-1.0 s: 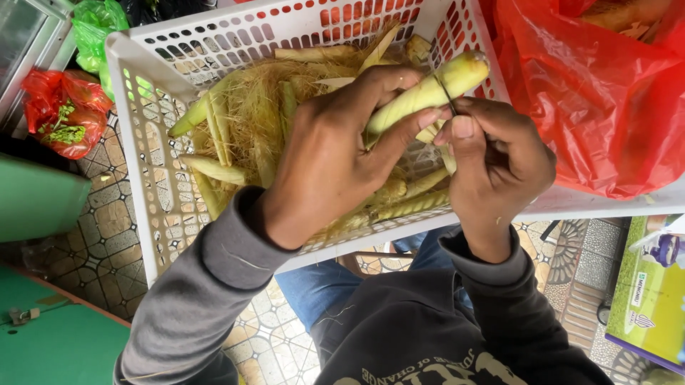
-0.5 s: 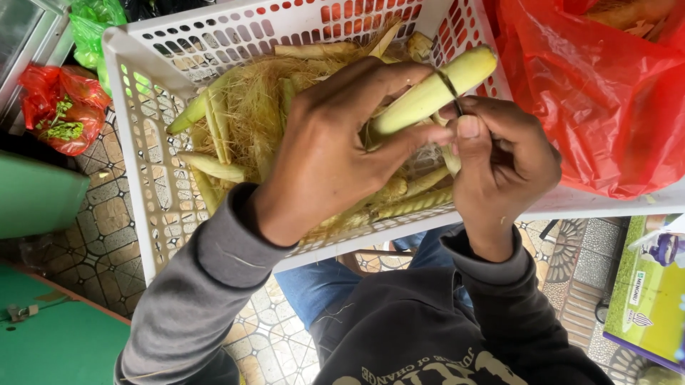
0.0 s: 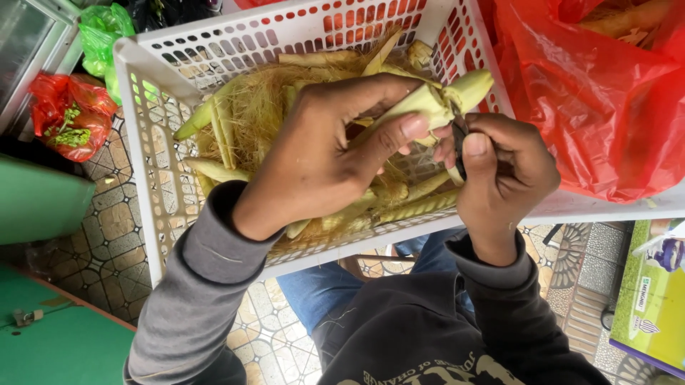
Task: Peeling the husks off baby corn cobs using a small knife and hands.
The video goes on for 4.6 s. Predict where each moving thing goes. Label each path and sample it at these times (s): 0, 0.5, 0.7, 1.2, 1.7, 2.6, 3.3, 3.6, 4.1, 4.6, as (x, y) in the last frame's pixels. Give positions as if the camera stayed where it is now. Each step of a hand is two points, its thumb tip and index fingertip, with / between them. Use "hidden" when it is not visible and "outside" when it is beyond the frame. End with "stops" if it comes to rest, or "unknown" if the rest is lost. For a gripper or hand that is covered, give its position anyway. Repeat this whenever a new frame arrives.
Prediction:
baby corn cob in pale green husk: (420, 107) (416, 118) (416, 127) (416, 136) (415, 132) (404, 128) (405, 124) stops
small black-handled knife: (460, 139) (466, 150) (472, 152) (484, 136) (493, 132) (475, 145) (477, 142) stops
stem end piece of baby corn: (472, 89) (472, 101) (473, 116) (468, 125) (467, 123) (443, 129) (440, 124) (444, 117) stops
left hand: (426, 130)/(440, 103) (415, 136)/(436, 94) (418, 144)/(440, 100) (419, 158)/(440, 111) (418, 151)/(441, 108) (420, 151)/(436, 110) (415, 148)/(430, 107) (418, 148)/(431, 94) (417, 145)/(435, 103) (412, 137)/(423, 108)
right hand: (474, 139)/(468, 125) (500, 136)/(486, 133) (513, 141)/(496, 139) (481, 136)/(472, 112) (481, 131)/(478, 110) (452, 144)/(446, 113) (443, 142)/(442, 111) (447, 135)/(455, 101) (450, 126)/(444, 97) (447, 131)/(447, 106)

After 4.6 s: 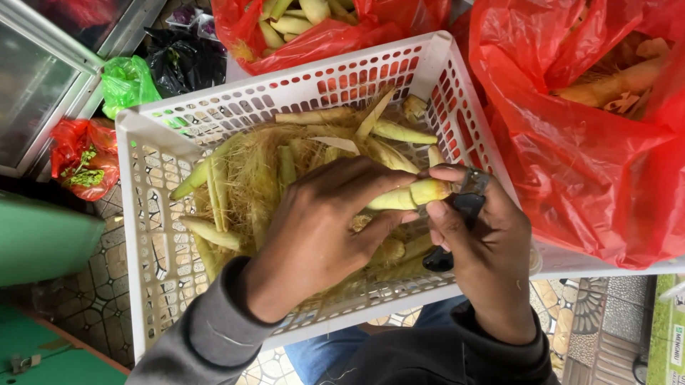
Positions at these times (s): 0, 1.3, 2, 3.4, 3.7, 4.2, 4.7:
baby corn cob in pale green husk: (396, 199) (388, 187) (395, 191) (387, 178) (389, 182) (354, 150) (343, 143)
small black-handled knife: (464, 211) (483, 194) (451, 204) (445, 207) (449, 208) (463, 206) (444, 223)
stem end piece of baby corn: (431, 191) (457, 164) hidden hidden hidden hidden hidden
left hand: (399, 210)/(407, 185) (394, 207)/(403, 170) (406, 228)/(396, 163) (394, 204)/(391, 156) (396, 206)/(395, 160) (368, 163)/(362, 116) (360, 162)/(341, 110)
right hand: (434, 205)/(435, 177) (459, 179)/(461, 163) (462, 216)/(465, 197) (439, 217)/(447, 194) (447, 216)/(455, 197) (476, 214)/(476, 200) (428, 210)/(433, 188)

